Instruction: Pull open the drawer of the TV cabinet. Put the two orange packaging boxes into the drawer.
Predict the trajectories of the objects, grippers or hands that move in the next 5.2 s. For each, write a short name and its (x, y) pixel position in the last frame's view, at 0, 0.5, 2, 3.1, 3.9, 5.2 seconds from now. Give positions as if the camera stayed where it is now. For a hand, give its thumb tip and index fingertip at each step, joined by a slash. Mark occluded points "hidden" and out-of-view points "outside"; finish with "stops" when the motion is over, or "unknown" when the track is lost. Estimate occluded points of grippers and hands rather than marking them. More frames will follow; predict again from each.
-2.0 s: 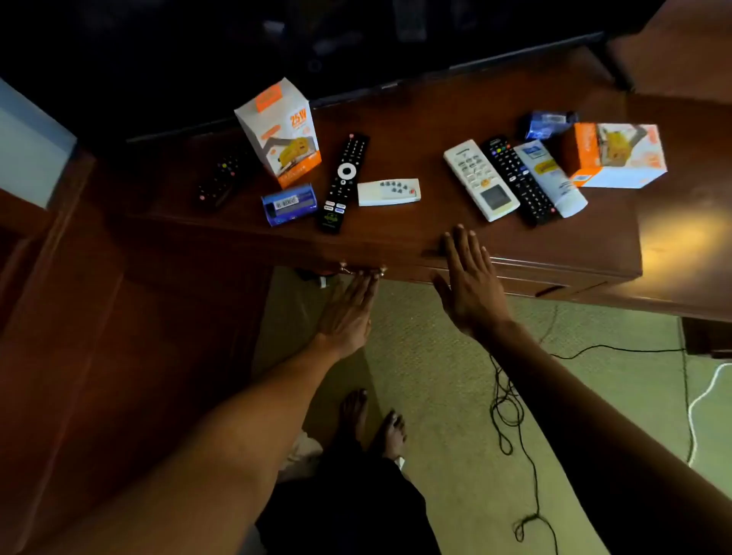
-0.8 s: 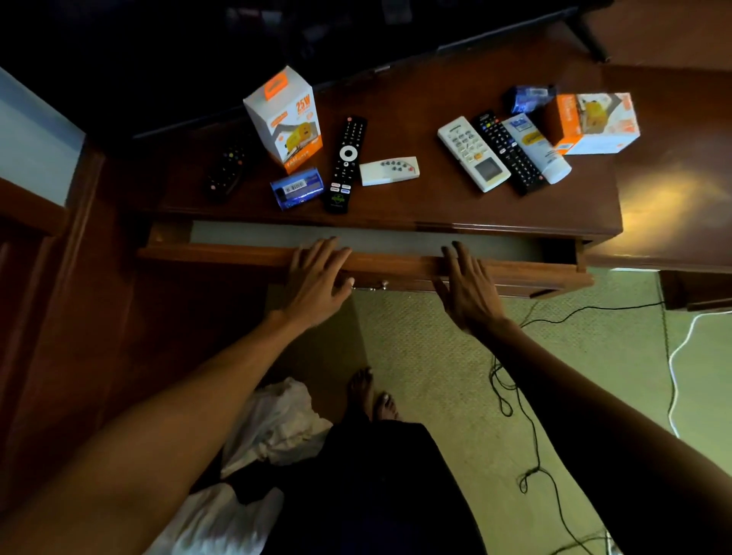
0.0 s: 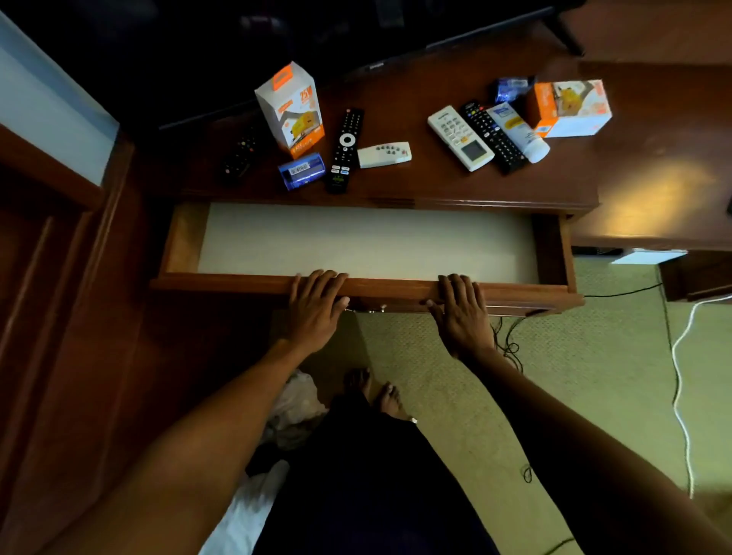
wooden drawer: (368, 254) (365, 262) (381, 279) stops
orange and white charger box: (291, 110) (291, 110) (466, 38) (533, 35) (286, 178) (240, 277)
orange and white charger box: (570, 108) (570, 108) (574, 95) (588, 83) (362, 179) (283, 280)
left hand: (344, 296)/(342, 275) (341, 327)/(339, 306) (472, 6)/outside outside (262, 140)/(261, 132) (230, 262)/(239, 246)
right hand: (432, 301)/(446, 279) (429, 330)/(444, 315) (558, 87)/(583, 91) (626, 70)/(653, 36) (380, 166)/(378, 136) (278, 273)/(286, 245)

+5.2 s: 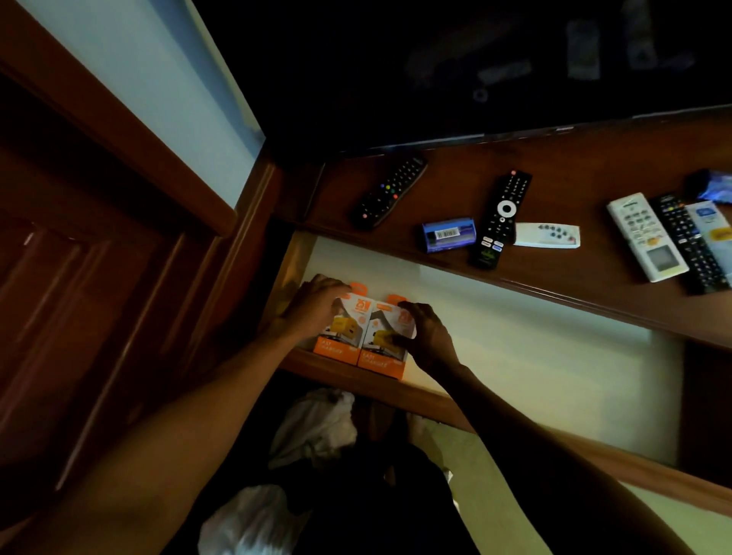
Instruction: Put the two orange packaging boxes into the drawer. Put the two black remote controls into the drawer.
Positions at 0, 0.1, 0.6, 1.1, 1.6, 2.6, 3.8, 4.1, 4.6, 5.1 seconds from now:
orange and white charger box: (344, 326) (338, 324) (306, 316) stops
orange and white charger box: (387, 339) (379, 337) (343, 325) (348, 329) stops
curved black remote: (390, 191) (390, 191) (390, 191) (390, 191) (397, 187) (390, 193) (405, 330) (391, 331) (384, 329) (383, 332)
slim black remote with white ring: (502, 219) (502, 219) (502, 219) (502, 219) (503, 216) (518, 208) (456, 343) (441, 340) (425, 338) (407, 333)
left hand: (338, 309)/(350, 291) (333, 309)/(347, 290) (304, 298)/(315, 283) (326, 266)/(338, 248) (400, 218)/(381, 175) (388, 215)/(371, 172) (410, 312)/(418, 294) (401, 309)/(411, 293) (396, 301)/(402, 286) (391, 317)/(395, 286)
right hand: (390, 339)/(401, 305) (384, 337)/(395, 303) (348, 325)/(360, 293) (352, 318)/(368, 284) (481, 227)/(490, 221) (515, 193)/(549, 129) (447, 335)/(466, 292) (432, 332)/(451, 296) (423, 350)/(439, 295) (410, 349)/(426, 291)

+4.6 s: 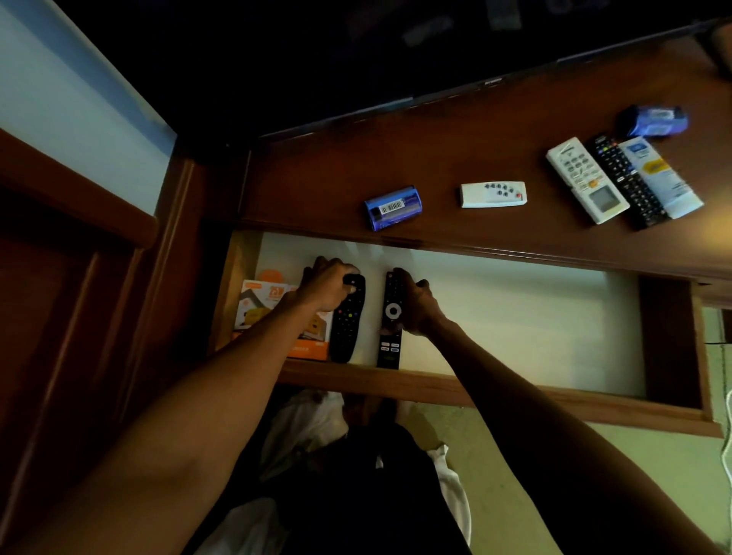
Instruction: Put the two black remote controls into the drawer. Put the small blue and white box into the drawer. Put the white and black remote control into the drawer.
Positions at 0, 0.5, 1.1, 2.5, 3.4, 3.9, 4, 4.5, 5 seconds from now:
slim black remote with white ring: (391, 319) (372, 318) (380, 319) stops
small blue box: (393, 207) (393, 207) (393, 207) (414, 307) (399, 340) (395, 346) stops
small white remote: (493, 193) (493, 193) (493, 193) (467, 306) (436, 342) (414, 342) stops
left hand: (354, 286)/(358, 270) (352, 304)/(352, 272) (377, 242)/(379, 224) (426, 317)/(416, 285) (406, 335)/(398, 318) (399, 337)/(394, 323) (398, 336)/(395, 319) (518, 220)/(514, 208) (595, 214)/(616, 168)
right hand: (390, 331)/(398, 273) (375, 333)/(384, 270) (407, 284)/(414, 260) (469, 324)/(473, 286) (441, 353)/(444, 313) (420, 360)/(421, 316) (421, 359)/(423, 316) (534, 273)/(537, 262) (698, 180)/(694, 161)

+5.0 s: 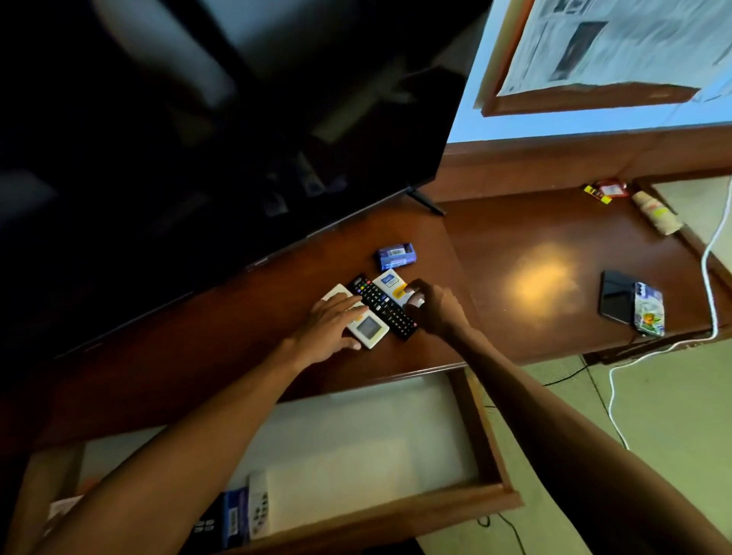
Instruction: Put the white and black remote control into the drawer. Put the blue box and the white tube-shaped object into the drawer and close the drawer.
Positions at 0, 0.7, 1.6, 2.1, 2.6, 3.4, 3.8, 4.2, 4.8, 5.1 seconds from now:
white remote with display: (357, 317) (315, 326) (259, 467) (295, 466) (293, 457) (281, 484) (280, 490) (281, 482) stops
long black remote with colored buttons: (384, 307) (373, 308) (336, 470) (345, 468) (341, 462) (310, 474) (307, 476) (309, 469) stops
white tube with yellow label: (397, 288) (397, 288) (397, 288) (397, 288) (397, 288) (397, 288) (397, 288) (397, 288) (405, 292) (422, 295)
left hand: (358, 347)/(364, 306) (307, 340)/(313, 317) (259, 493)/(263, 437) (304, 473)/(296, 429) (312, 465)/(296, 425) (282, 486)/(285, 436) (281, 492)/(285, 442) (289, 438)/(295, 424) (387, 263)/(384, 250) (407, 253)/(405, 232)
right hand: (407, 309)/(405, 294) (368, 314)/(361, 284) (309, 471)/(315, 424) (326, 463)/(336, 427) (324, 458)/(332, 425) (315, 487)/(311, 432) (314, 492)/(309, 436) (339, 431)/(344, 412) (413, 318)/(423, 291) (439, 316)/(434, 292)

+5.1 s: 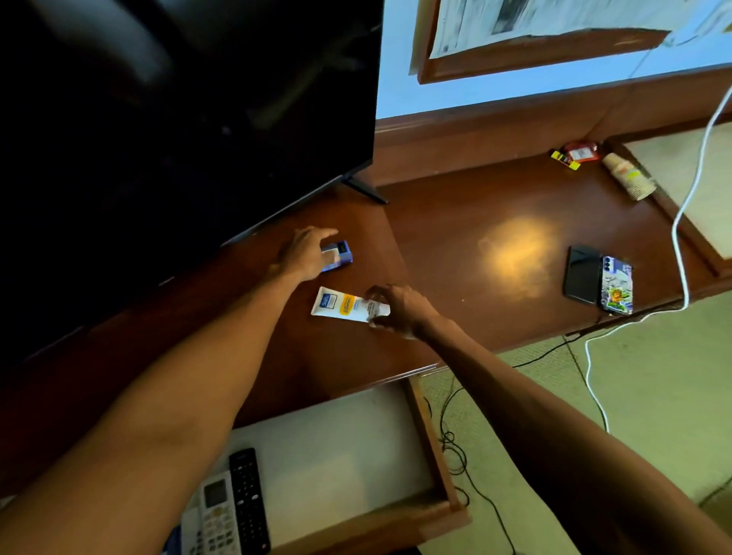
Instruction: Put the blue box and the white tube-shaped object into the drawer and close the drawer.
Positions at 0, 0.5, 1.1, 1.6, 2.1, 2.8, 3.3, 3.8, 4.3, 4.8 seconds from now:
wooden drawer: (223, 503) (223, 503) (223, 503) (223, 503) (223, 503) (223, 503) (200, 526) (173, 515) (178, 471) (176, 463)
small blue box: (335, 255) (277, 263) (237, 443) (282, 474) (280, 498) (271, 533) (257, 549) (257, 549) hidden hidden
white tube with yellow label: (349, 306) (331, 315) (281, 512) (293, 513) (286, 536) outside outside outside hidden hidden
left hand: (335, 255)/(333, 230) (281, 275)/(273, 240) (242, 470)/(230, 423) (290, 486)/(278, 458) (277, 500)/(269, 473) (256, 525)/(253, 501) outside outside (121, 501)/(116, 427) (94, 482)/(112, 429)
right hand: (372, 326)/(366, 298) (348, 330)/(338, 295) (316, 480)/(318, 439) (317, 490)/(327, 448) (314, 492)/(318, 451) (292, 527)/(302, 478) outside/(279, 542) (280, 554)/(270, 491) (271, 448)/(250, 388) (260, 443)/(247, 399)

